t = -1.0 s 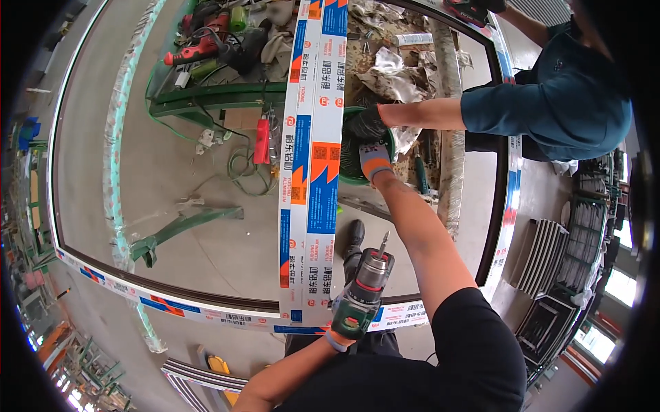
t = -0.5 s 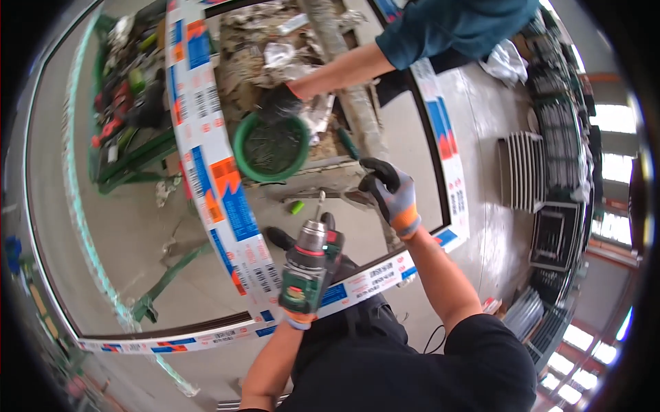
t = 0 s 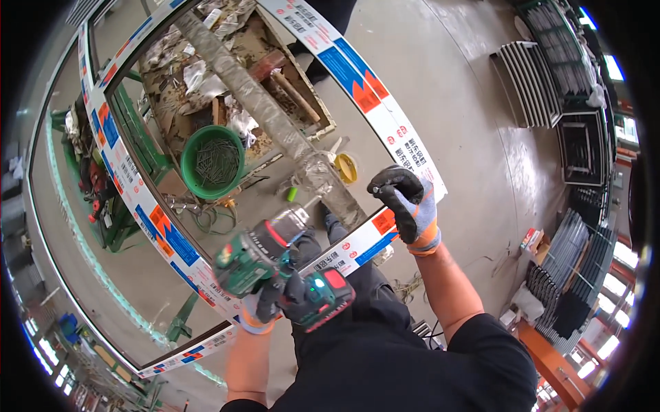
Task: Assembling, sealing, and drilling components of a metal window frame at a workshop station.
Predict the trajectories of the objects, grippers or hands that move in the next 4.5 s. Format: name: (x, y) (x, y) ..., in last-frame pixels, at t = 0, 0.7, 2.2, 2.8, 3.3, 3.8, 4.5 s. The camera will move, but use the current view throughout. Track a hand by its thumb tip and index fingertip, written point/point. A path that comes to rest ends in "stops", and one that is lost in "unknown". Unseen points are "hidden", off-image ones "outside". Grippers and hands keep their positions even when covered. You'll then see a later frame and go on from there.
green cordless drill: (276, 264) (325, 251) (303, 188) (313, 177) (309, 178) (306, 182) (307, 174)
long metal screw: hidden (380, 184) (339, 125) (349, 125) (342, 127) (333, 131) (341, 122)
left hand: (275, 285)/(283, 253) (324, 264)/(339, 247) (296, 179)/(317, 183) (307, 169)/(329, 176) (309, 171)/(328, 177) (307, 175)/(323, 181) (310, 167)/(325, 173)
right hand: (384, 189)/(377, 187) (382, 186)/(377, 181) (369, 142)/(382, 95) (371, 140)/(380, 93) (366, 142)/(376, 97) (371, 148)/(378, 104) (370, 140)/(376, 96)

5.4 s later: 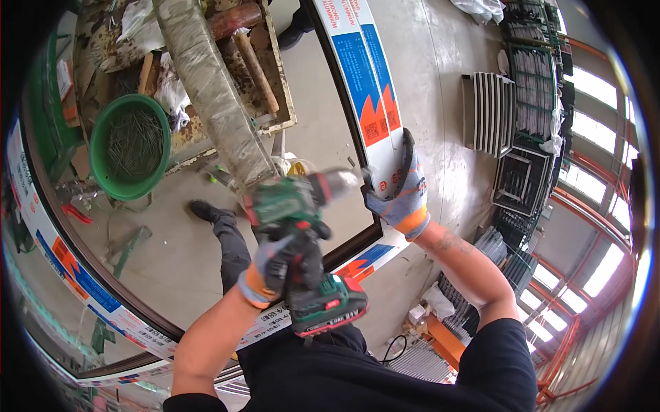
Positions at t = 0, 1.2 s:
green cordless drill: (299, 235) (308, 380)
left hand: (306, 227)/(320, 235) (315, 376)/(310, 365)
right hand: (367, 186)/(406, 133) (454, 265)/(458, 254)

